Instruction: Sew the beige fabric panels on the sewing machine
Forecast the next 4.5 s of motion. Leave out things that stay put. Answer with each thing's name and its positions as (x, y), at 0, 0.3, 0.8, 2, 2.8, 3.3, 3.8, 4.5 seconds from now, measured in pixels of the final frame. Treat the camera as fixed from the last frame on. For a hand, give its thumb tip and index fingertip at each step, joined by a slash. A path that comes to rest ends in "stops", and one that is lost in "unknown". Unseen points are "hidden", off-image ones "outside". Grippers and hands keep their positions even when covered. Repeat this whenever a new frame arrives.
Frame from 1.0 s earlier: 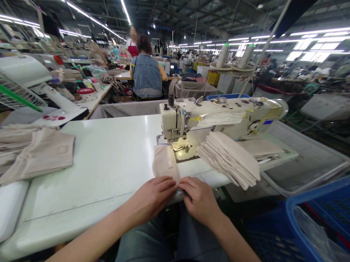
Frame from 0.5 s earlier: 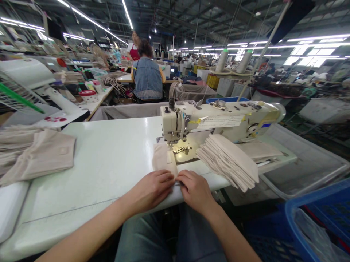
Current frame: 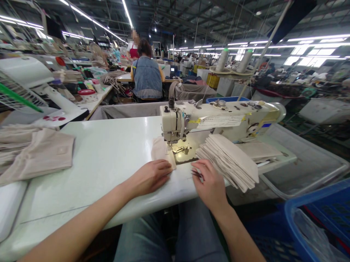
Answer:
beige fabric panel: (162, 152) (161, 147) (159, 140) (155, 138) (141, 145) stops
beige fabric panel: hidden hidden (233, 150) (228, 162) (173, 205) (180, 176) (168, 179) (167, 175)
small dark thread snips: (197, 174) (239, 163) (240, 161) (265, 184) (204, 176) (217, 173) (194, 198) (184, 196)
left hand: (169, 177)/(176, 174) (168, 170)/(173, 168) (168, 160)/(171, 159) (164, 156)/(168, 152) (186, 189)/(174, 192) (162, 158)/(160, 162) (167, 152)/(165, 155) (167, 149)/(165, 151)
right hand: (197, 170)/(191, 166) (231, 156)/(230, 153) (233, 156)/(232, 157) (248, 170)/(244, 169) (191, 175)/(191, 173) (206, 171)/(207, 175) (188, 194)/(183, 194) (188, 196)/(180, 195)

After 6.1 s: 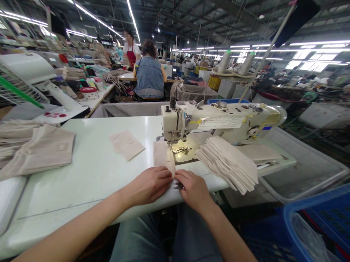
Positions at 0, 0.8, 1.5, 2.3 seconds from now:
beige fabric panel: (164, 159) (161, 146) (159, 137) (157, 135)
small dark thread snips: (179, 185) (180, 178) (185, 183) (230, 164)
left hand: (170, 186)/(174, 187) (168, 169)/(172, 168) (167, 155)/(170, 156) (168, 153)/(170, 155)
right hand: (184, 185)/(173, 181) (185, 177)/(175, 171) (188, 180)/(179, 174) (224, 157)/(219, 153)

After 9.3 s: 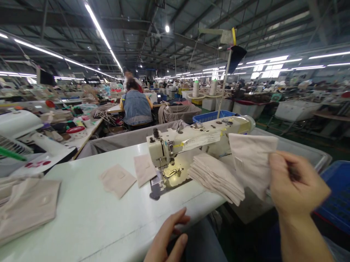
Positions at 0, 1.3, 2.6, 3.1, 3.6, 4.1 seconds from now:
beige fabric panel: (251, 160) (178, 212) (159, 237) (166, 234) (181, 223) (171, 218)
small dark thread snips: hidden (210, 197) (190, 220) (188, 219) (203, 203) (201, 217)
left hand: (183, 234)/(183, 207) (144, 208)/(149, 210) (174, 218)/(175, 226) (173, 220)/(176, 225) (164, 224)/(163, 229) (154, 191)/(153, 195)
right hand: (268, 156)/(264, 155) (197, 195)/(199, 198) (183, 221)/(183, 227) (182, 219)/(185, 228) (190, 203)/(193, 207) (192, 216)/(194, 221)

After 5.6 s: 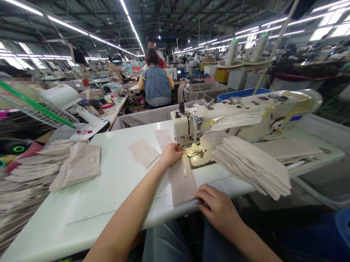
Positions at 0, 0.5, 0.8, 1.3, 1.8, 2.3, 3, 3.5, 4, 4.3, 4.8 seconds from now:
beige fabric panel: (144, 153) (144, 153) (135, 154) (129, 156) stops
beige fabric panel: (164, 138) (164, 138) (155, 142) (147, 147) stops
beige fabric panel: (182, 179) (182, 178) (182, 176) (182, 172) (180, 164) (177, 154) (173, 145) (170, 141) (170, 140) (167, 141) (158, 149)
beige fabric panel: hidden hidden hidden hidden hidden (256, 155) (256, 155) (256, 150) (294, 171) (214, 193) (200, 197)
small dark thread snips: (202, 202) (199, 198) (199, 204) (201, 199) (196, 186) (234, 177) (270, 168) (282, 169) (330, 192) (246, 199) (230, 207)
left hand: (180, 154)/(179, 155) (178, 150)/(178, 150) (161, 157)/(163, 152) (187, 204)/(197, 194) (188, 192)/(194, 183) (187, 179)/(191, 172) (184, 164)/(187, 160) (182, 159)/(186, 156) (182, 158)/(186, 155) (180, 160)/(183, 153) (191, 176)/(198, 177)
right hand: (205, 202)/(195, 201) (204, 199)/(195, 199) (206, 204)/(194, 198) (208, 200)/(193, 195) (202, 187)/(190, 184) (227, 170)/(222, 167) (260, 163)/(258, 164) (270, 159)/(266, 157) (302, 174)/(299, 164) (232, 190)/(228, 190) (219, 198)/(214, 199)

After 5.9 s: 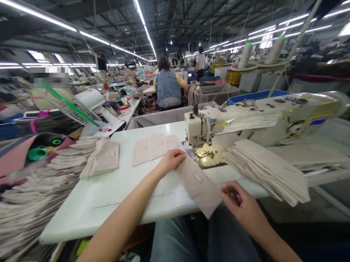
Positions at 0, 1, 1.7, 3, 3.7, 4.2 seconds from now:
beige fabric panel: (142, 151) (142, 151) (141, 148) (132, 147) stops
beige fabric panel: (157, 146) (157, 146) (154, 144) (148, 144) stops
beige fabric panel: (173, 143) (173, 143) (170, 141) (164, 147) stops
beige fabric panel: (197, 183) (194, 178) (195, 175) (189, 153) (185, 143) (183, 139)
small dark thread snips: (235, 196) (214, 201) (213, 200) (246, 179) (279, 174) (279, 172)
left hand: (186, 156)/(187, 159) (191, 153)/(191, 155) (176, 150)/(177, 153) (198, 178)/(202, 175) (193, 163)/(198, 161) (193, 157)/(196, 157)
right hand: (223, 193)/(222, 194) (220, 203)/(207, 199) (221, 203)/(206, 197) (244, 174)/(235, 167) (269, 168)/(268, 171) (274, 168)/(272, 169)

